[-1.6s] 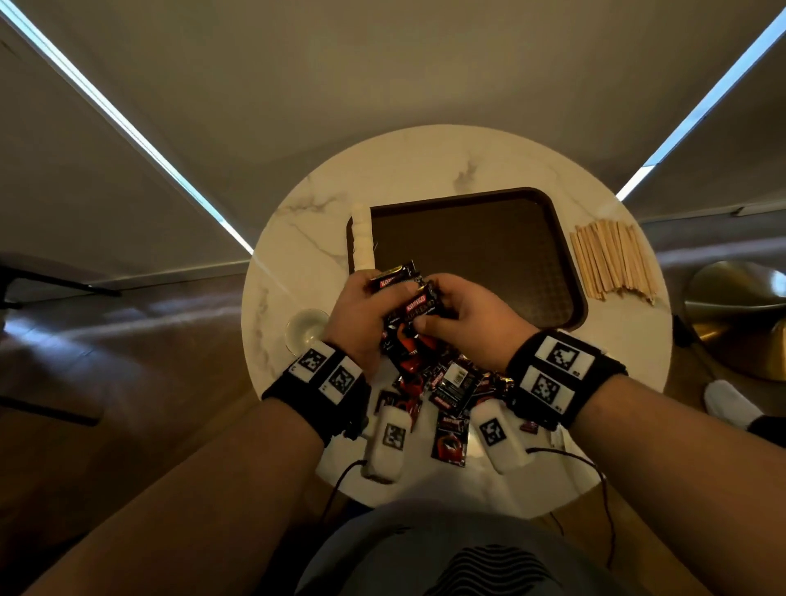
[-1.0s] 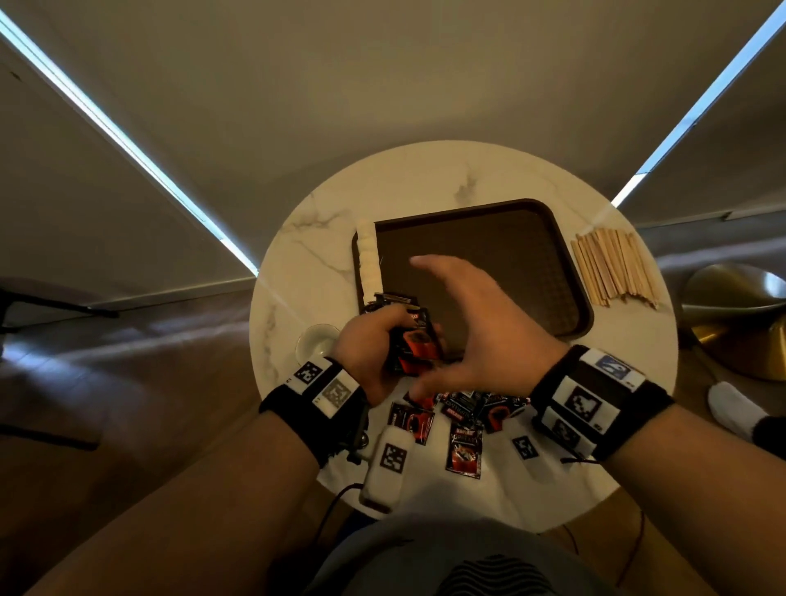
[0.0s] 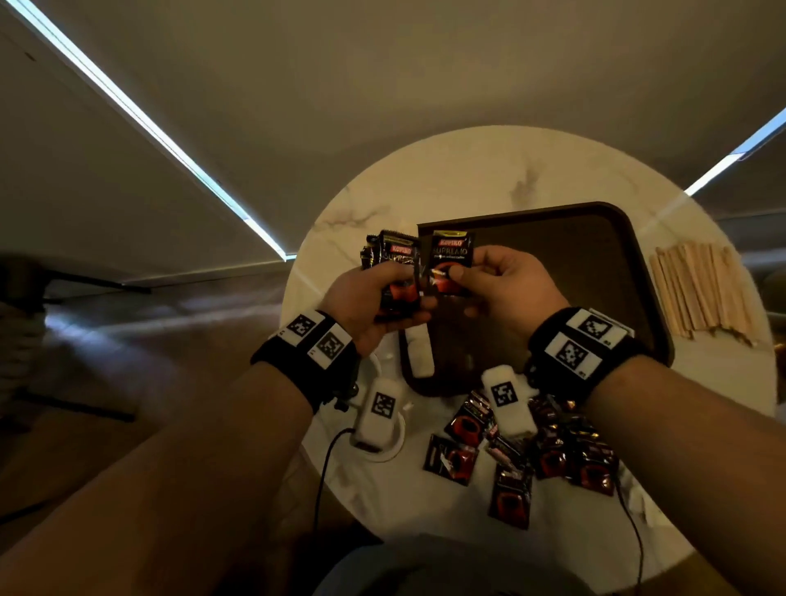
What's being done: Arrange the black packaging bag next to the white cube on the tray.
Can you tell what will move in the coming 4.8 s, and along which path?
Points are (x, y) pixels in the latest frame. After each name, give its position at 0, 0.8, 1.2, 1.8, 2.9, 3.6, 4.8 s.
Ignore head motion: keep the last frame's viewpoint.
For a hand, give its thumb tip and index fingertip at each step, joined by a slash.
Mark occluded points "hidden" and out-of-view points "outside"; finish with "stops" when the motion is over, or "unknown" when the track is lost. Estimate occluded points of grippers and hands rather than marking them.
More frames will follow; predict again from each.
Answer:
bunch of black coffee sachets: (393, 270) (347, 253) (351, 255) (370, 243) (371, 253) (378, 249) (383, 263)
black coffee sachet: (450, 262) (431, 226) (432, 225) (426, 216) stops
black coffee sachet: hidden hidden hidden (390, 242) (435, 251) hidden (427, 234)
black coffee sachet: hidden hidden hidden hidden hidden (407, 240) (437, 266)
left hand: (409, 272)/(416, 275) (362, 251)/(365, 252) (361, 257)/(368, 255) (391, 252)/(384, 240) (382, 259)/(385, 255) (410, 256)/(401, 242) (402, 265)/(399, 262)
right hand: (454, 271)/(452, 266) (439, 226)/(448, 233) (436, 227)/(450, 236) (417, 228)/(419, 236) (442, 245)/(450, 253) (422, 249)/(423, 239) (449, 261)/(456, 257)

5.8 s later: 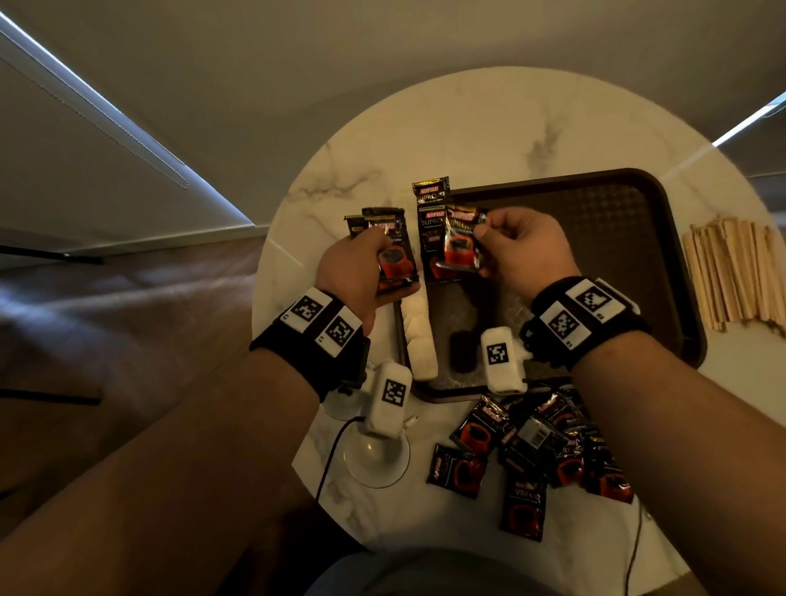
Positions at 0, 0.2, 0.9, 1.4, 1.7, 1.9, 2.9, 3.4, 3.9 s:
bunch of black coffee sachets: (384, 246) (379, 259) (386, 267) (385, 243) (380, 263) (376, 273) (387, 268) hidden hidden
black coffee sachet: (462, 238) (453, 275) (440, 279) (442, 273) stops
black coffee sachet: hidden hidden hidden (427, 247) (460, 272) (452, 308) stops
black coffee sachet: hidden hidden hidden hidden hidden hidden (402, 282) (462, 290) (458, 341)
black coffee sachet: hidden hidden hidden hidden hidden hidden hidden (398, 272) (394, 290)
left hand: (392, 245)/(398, 248) (391, 259)/(393, 260) (398, 270)/(399, 269) (429, 250)/(417, 234) (398, 263)/(404, 262) (392, 275)/(389, 274) (415, 265)/(405, 254) (419, 259)/(419, 263) (396, 283)/(394, 284)
right hand: (476, 227)/(474, 230) (468, 263)/(468, 271) (453, 261)/(462, 261) (444, 238)/(440, 241) (475, 257)/(474, 261) (471, 292)/(469, 296) (454, 274)/(459, 275) (470, 274)/(465, 270) (466, 321)/(471, 320)

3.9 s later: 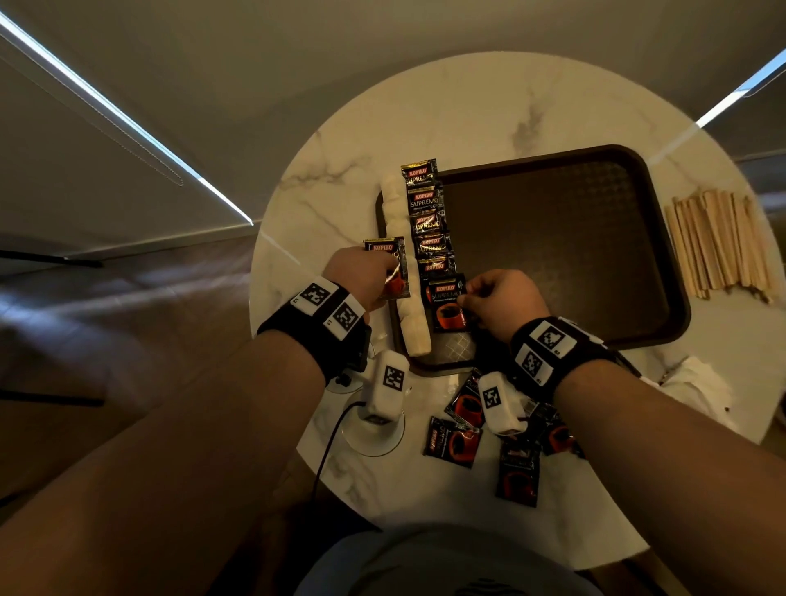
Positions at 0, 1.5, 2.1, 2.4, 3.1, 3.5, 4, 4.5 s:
black coffee sachet: (387, 267) (451, 265) (450, 325) (450, 331) (444, 319) stops
pile of black coffee sachets: (506, 439) (506, 439) (506, 439) (506, 439) (506, 439) (506, 439) (542, 458) (533, 460)
left hand: (388, 260)/(386, 262) (452, 252)/(430, 255) (420, 290)/(407, 277) (416, 294)/(408, 276) (416, 297)/(418, 272) (424, 271)/(423, 254) (467, 459)/(481, 404) (482, 434)/(453, 364)
right hand: (458, 297)/(463, 296) (472, 266)/(469, 265) (469, 322)/(470, 320) (464, 319)/(470, 313) (465, 308)/(465, 308) (479, 301)/(475, 299) (556, 477)/(546, 413) (538, 442)/(510, 414)

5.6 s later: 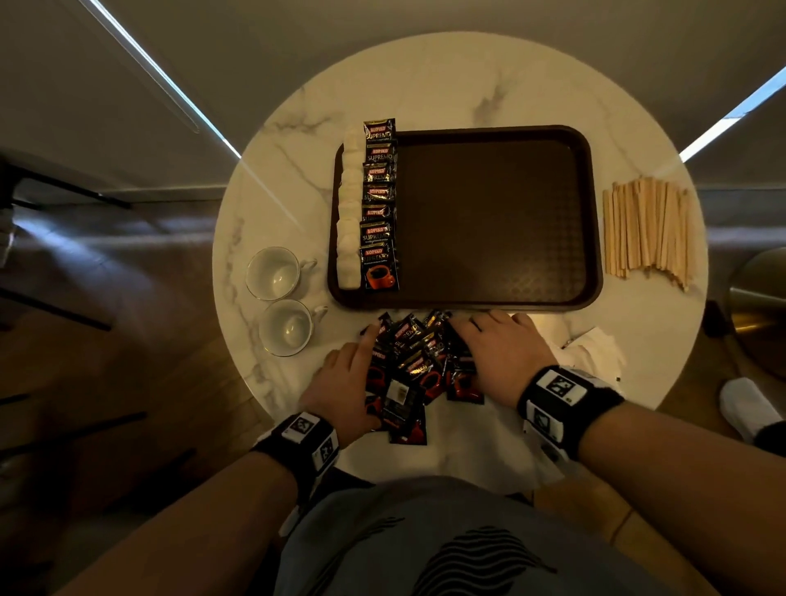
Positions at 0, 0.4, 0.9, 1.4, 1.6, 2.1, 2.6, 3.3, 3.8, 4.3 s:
bunch of black coffee sachets: (415, 354) (411, 349) (414, 333) (408, 280) (404, 272) (368, 243) (293, 173) (278, 194) (281, 205) (281, 211)
black coffee sachet: hidden hidden hidden (396, 268) (396, 260) (388, 215) (388, 172) (380, 276) stops
left hand: (390, 421)/(369, 321) (395, 393)/(383, 337) (407, 358)/(392, 321) (416, 295)/(401, 266) (423, 283)/(403, 249) (382, 240)/(390, 223) (309, 172)/(316, 171) (292, 197)/(299, 195) (294, 208)/(300, 204) (295, 217)/(300, 210)
right hand: (467, 365)/(453, 317) (434, 366)/(441, 320) (436, 349)/(423, 317) (430, 288)/(416, 267) (419, 249)/(412, 237) (390, 215)/(398, 207) (406, 181)/(387, 177) (387, 272)/(390, 247) (381, 273)/(404, 244) (381, 264)/(393, 227)

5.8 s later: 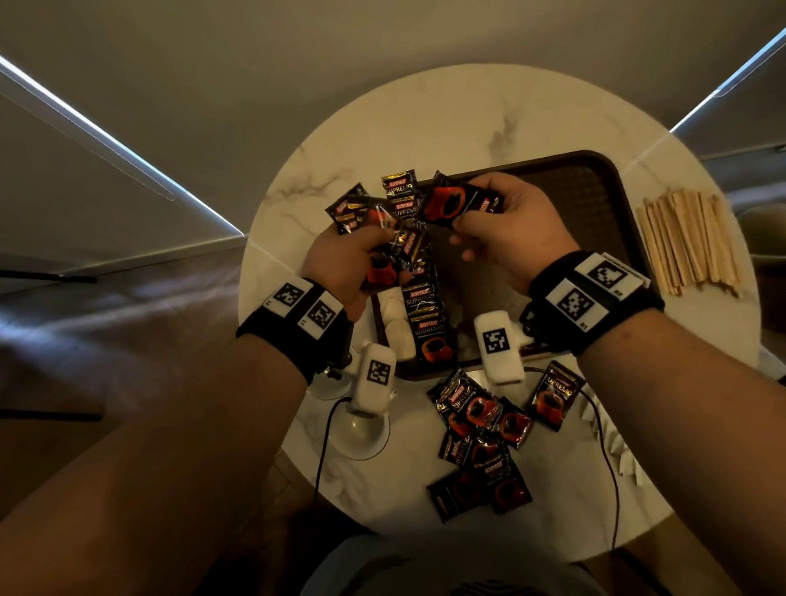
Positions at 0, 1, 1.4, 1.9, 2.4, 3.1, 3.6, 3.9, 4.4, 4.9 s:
bunch of black coffee sachets: (376, 234) (353, 236) (345, 237) (352, 237) (367, 226) (357, 226) (347, 236) (349, 238) (361, 232) (367, 222)
black coffee sachet: (459, 203) (451, 193) (439, 185) (435, 183) (431, 170) stops
black coffee sachet: hidden hidden hidden hidden (399, 217) (442, 193) (435, 206) (434, 205) (429, 192) (429, 192)
left hand: (394, 237)/(391, 229) (373, 239)/(367, 235) (366, 243)/(361, 235) (376, 243)/(367, 236) (391, 225)/(385, 219) (386, 230)/(384, 225) (363, 242)/(365, 236) (366, 243)/(368, 239) (378, 239)/(378, 226) (395, 231)/(389, 215)
right hand: (455, 225)/(457, 200) (456, 197)/(460, 186) (444, 190)/(455, 183) (445, 181)/(456, 179) (408, 233)/(411, 226) (451, 201)/(453, 189) (445, 204)/(456, 198) (440, 203)/(456, 199) (433, 180)/(449, 193) (412, 233)/(415, 223)

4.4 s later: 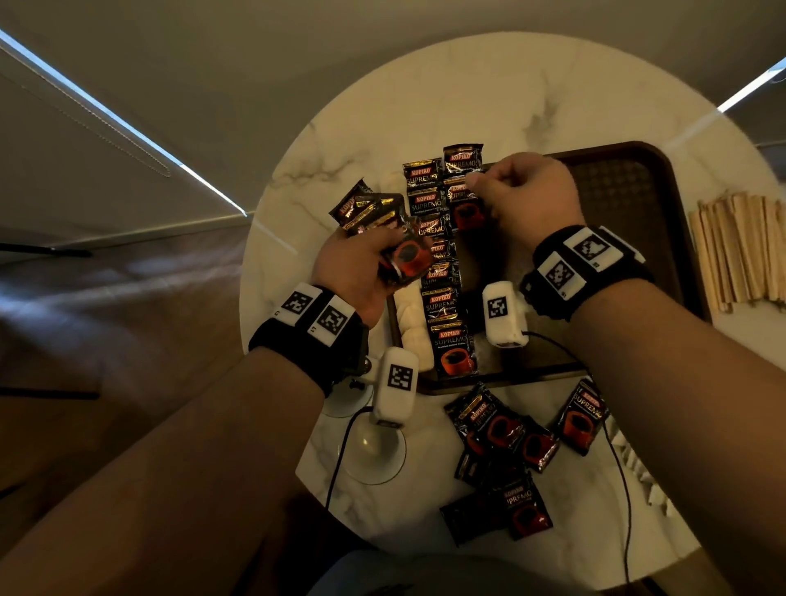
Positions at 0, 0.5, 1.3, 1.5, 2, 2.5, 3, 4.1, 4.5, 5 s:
bunch of black coffee sachets: (382, 231) (390, 221) (385, 233) (386, 234) (390, 230) (370, 234) (370, 243) (396, 239) (371, 250) (370, 252)
black coffee sachet: hidden (434, 228) (470, 227) (469, 225) (465, 210) stops
black coffee sachet: hidden hidden (421, 253) (423, 249) (448, 263) (500, 243) (476, 255) (501, 288) stops
black coffee sachet: hidden hidden hidden hidden hidden hidden hidden (473, 235) (484, 275) (482, 271)
left hand: (401, 240)/(401, 224) (422, 233)/(415, 213) (393, 242)/(391, 230) (395, 239)/(388, 230) (428, 240)/(411, 224) (383, 252)/(383, 232) (386, 245)/(379, 237) (406, 253)/(408, 238) (385, 258)/(379, 249) (382, 260)/(378, 253)
right hand: (468, 173)/(484, 188) (442, 237)/(445, 224) (479, 227)/(490, 225) (480, 224)/(489, 223) (446, 253)/(444, 247) (502, 236)/(500, 237) (485, 246)/(494, 241) (486, 235)/(489, 225) (497, 273)/(500, 271) (499, 265)/(504, 266)

